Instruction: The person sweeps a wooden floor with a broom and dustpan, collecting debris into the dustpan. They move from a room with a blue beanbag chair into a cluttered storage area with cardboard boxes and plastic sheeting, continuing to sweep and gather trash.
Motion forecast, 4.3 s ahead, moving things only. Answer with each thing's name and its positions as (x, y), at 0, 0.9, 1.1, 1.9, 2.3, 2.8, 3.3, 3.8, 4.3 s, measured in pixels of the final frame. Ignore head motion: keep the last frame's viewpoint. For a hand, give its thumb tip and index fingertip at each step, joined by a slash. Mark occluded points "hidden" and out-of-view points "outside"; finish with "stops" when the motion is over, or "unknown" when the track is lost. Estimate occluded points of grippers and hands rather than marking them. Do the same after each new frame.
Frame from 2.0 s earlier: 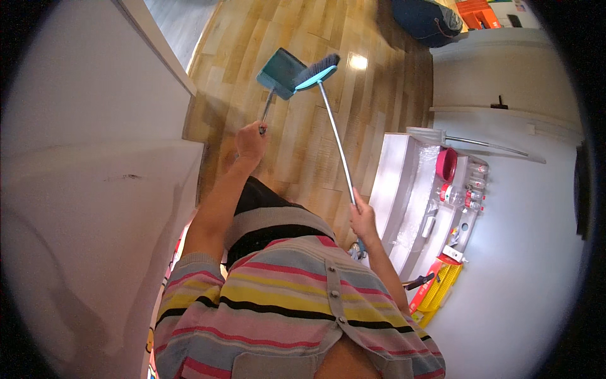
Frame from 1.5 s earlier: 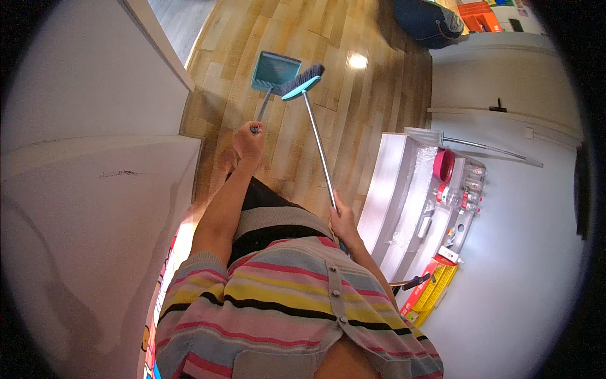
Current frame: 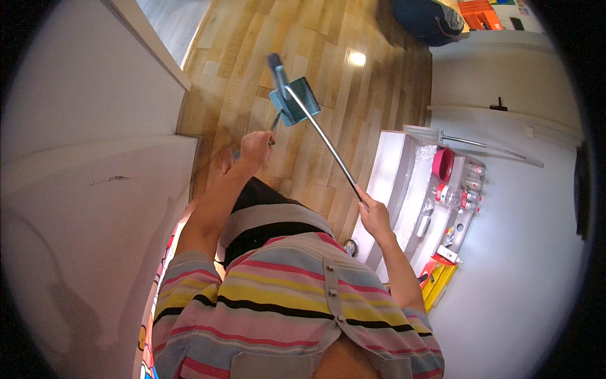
blue broom with metal handle: (315, 125) (307, 103) (324, 107) (361, 108) (327, 112) (323, 103) (340, 103) (331, 68) (301, 31)
teal long-handled dustpan: (293, 105) (290, 96) (287, 94) (277, 111) (274, 134) (267, 147) (256, 127) (254, 84) (243, 64)
left hand: (268, 144)/(270, 140) (267, 140)/(268, 137) (267, 133)/(266, 131) (285, 140)/(279, 144) (283, 146)/(281, 151) (284, 144)/(281, 146) (277, 141)/(272, 144) (265, 110)/(262, 113) (236, 89)/(230, 89)
right hand: (360, 204)/(358, 186) (347, 192)/(348, 174) (351, 184)/(353, 168) (383, 111)/(384, 110) (361, 108)/(368, 110) (358, 96)/(364, 98) (367, 114)/(369, 119) (362, 94)/(363, 98) (315, 33)/(309, 40)

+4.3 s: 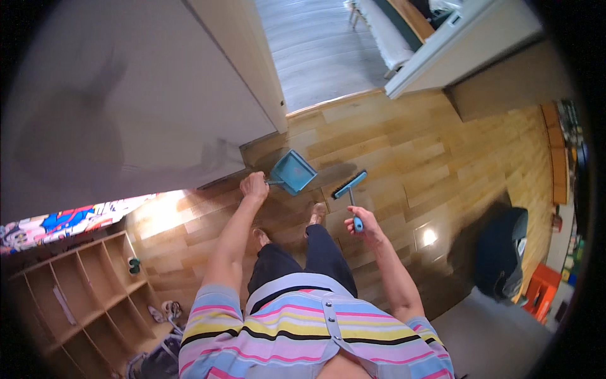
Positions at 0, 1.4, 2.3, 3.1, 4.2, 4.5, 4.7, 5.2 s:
blue broom with metal handle: (351, 197) (175, 263) (114, 257) (82, 213) (78, 145) (83, 123) (84, 115) (85, 97)
teal long-handled dustpan: (292, 173) (182, 264) (114, 247) (85, 207) (70, 162) (68, 145) (66, 138) (67, 119)
cartoon-print door curtain: (66, 224) (66, 224) (82, 280) (100, 300) (100, 300) (100, 300) hidden hidden
left hand: (265, 184)/(264, 179) (185, 270)/(184, 268) (116, 273)/(120, 274) (86, 227)/(86, 223) (64, 186)/(64, 187) (60, 170)/(60, 171) (58, 163)/(58, 164) (60, 139)/(60, 140)
right hand: (356, 211)/(349, 209) (147, 260)/(154, 261) (86, 310)/(87, 311) (74, 228)/(78, 229) (79, 156)/(79, 155) (83, 134)/(83, 133) (84, 126)/(83, 125) (83, 104)/(83, 104)

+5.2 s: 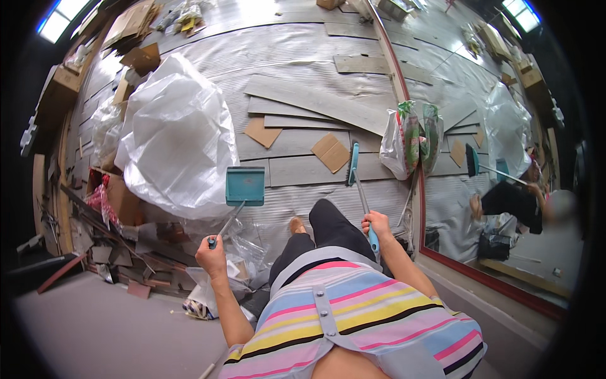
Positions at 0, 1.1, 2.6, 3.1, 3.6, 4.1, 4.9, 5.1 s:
blue broom with metal handle: (361, 191) (370, 83) (358, 63) (358, 55) (333, 56) (339, 70) (341, 33) (347, 25)
teal long-handled dustpan: (244, 188) (288, 45) (305, 35) (320, 26) (320, 30) (321, 30) (304, 25) (301, 20)
left hand: (217, 237)/(214, 239) (235, 56)/(232, 59) (269, 40)/(266, 40) (302, 30)/(298, 29) (313, 26)/(310, 25) (313, 27)/(311, 26) (286, 24)/(281, 26) (278, 19)/(274, 20)
right hand: (364, 216)/(366, 216) (365, 100)/(369, 103) (351, 74)/(357, 77) (349, 64)/(354, 66) (342, 77)/(345, 76) (326, 81)/(334, 83) (342, 48)/(346, 51) (346, 37)/(351, 40)

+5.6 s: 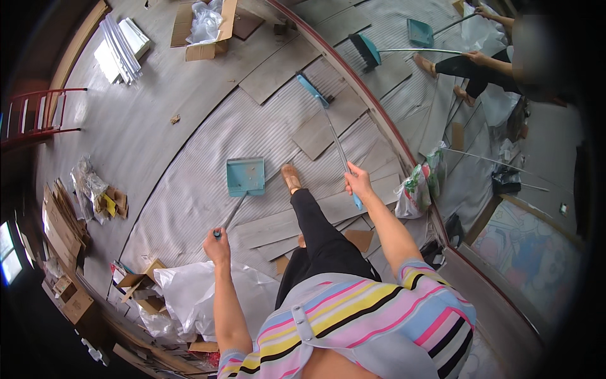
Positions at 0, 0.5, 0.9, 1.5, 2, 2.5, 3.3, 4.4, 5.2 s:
blue broom with metal handle: (334, 133) (341, 94) (312, 119) (276, 149) (297, 133) (240, 192) (251, 180) (251, 100) (216, 158)
teal long-handled dustpan: (245, 179) (242, 151) (234, 150) (216, 171) (206, 179) (202, 182) (203, 183) (197, 189) (176, 204)
left hand: (222, 229)/(220, 231) (210, 214)/(208, 216) (206, 207)/(204, 208) (196, 221)/(193, 221) (196, 225)/(193, 224) (199, 222)/(196, 221) (201, 223)/(197, 221) (197, 239)/(194, 239) (174, 244)/(173, 245)
right hand: (347, 176)/(349, 163) (350, 136)/(354, 124) (324, 158)/(327, 148) (278, 186)/(285, 175) (303, 174)/(310, 161) (271, 225)/(273, 211) (282, 212)/(286, 199) (260, 133)/(264, 120) (234, 190)/(235, 176)

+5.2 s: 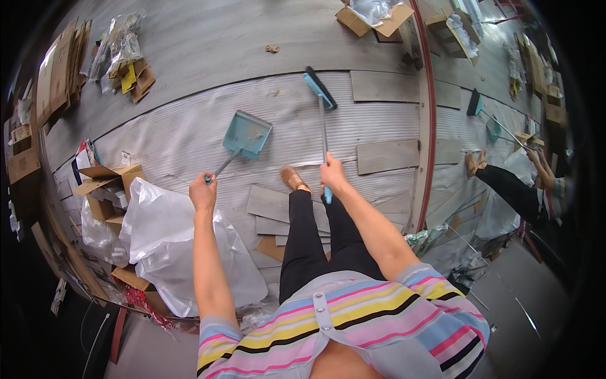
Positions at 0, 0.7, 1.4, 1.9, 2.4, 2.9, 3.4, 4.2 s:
blue broom with metal handle: (323, 125) (306, 71) (335, 126) (249, 138) (303, 148) (262, 166) (235, 142) (225, 166)
teal long-handled dustpan: (247, 135) (237, 138) (231, 144) (211, 183) (210, 184) (202, 179) (196, 185) (201, 184)
small brown cardboard scrap: (272, 48) (272, 48) (248, 137) (232, 169) (227, 171) (220, 165) (221, 167) (222, 172)
left hand: (214, 176)/(209, 177) (221, 170)/(216, 170) (218, 187)/(214, 186) (210, 225)/(208, 226) (201, 227)/(199, 228) (188, 212)/(186, 213) (192, 216)/(189, 216) (193, 205)/(194, 209)
right hand: (323, 166)/(327, 153) (313, 108)/(315, 94) (333, 161)/(339, 149) (268, 173)/(268, 158) (337, 202)/(339, 184) (275, 205)/(276, 189) (276, 177)/(273, 159) (277, 189)/(269, 168)

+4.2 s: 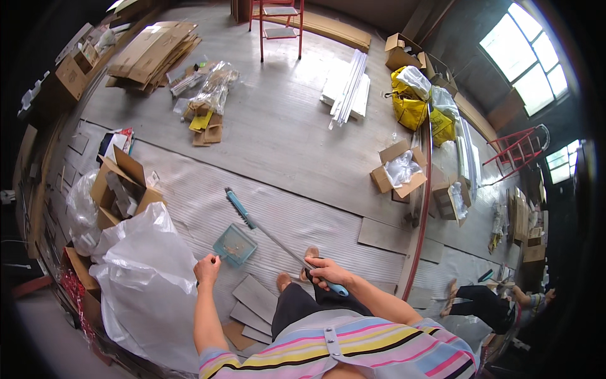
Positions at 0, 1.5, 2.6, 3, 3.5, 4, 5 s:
blue broom with metal handle: (277, 243) (338, 45) (342, 22) (345, 20) (355, 27) (357, 41) (335, 32)
teal long-handled dustpan: (234, 246) (304, 44) (319, 18) (323, 19) (329, 20) (330, 28) (320, 40)
small brown cardboard scrap: (232, 250) (300, 50) (312, 27) (317, 30) (325, 26) (340, 14) (322, 38)
left hand: (218, 257)/(214, 261) (267, 36)/(262, 40) (296, 11)/(291, 11) (303, 13)/(298, 13) (309, 15)/(306, 15) (320, 19)/(320, 19) (320, 42)/(319, 43)
right hand: (312, 273)/(306, 259) (338, 54)/(340, 60) (341, 25)/(345, 30) (343, 23)/(348, 28) (355, 32)/(358, 35) (358, 48)/(359, 48) (339, 39)/(337, 40)

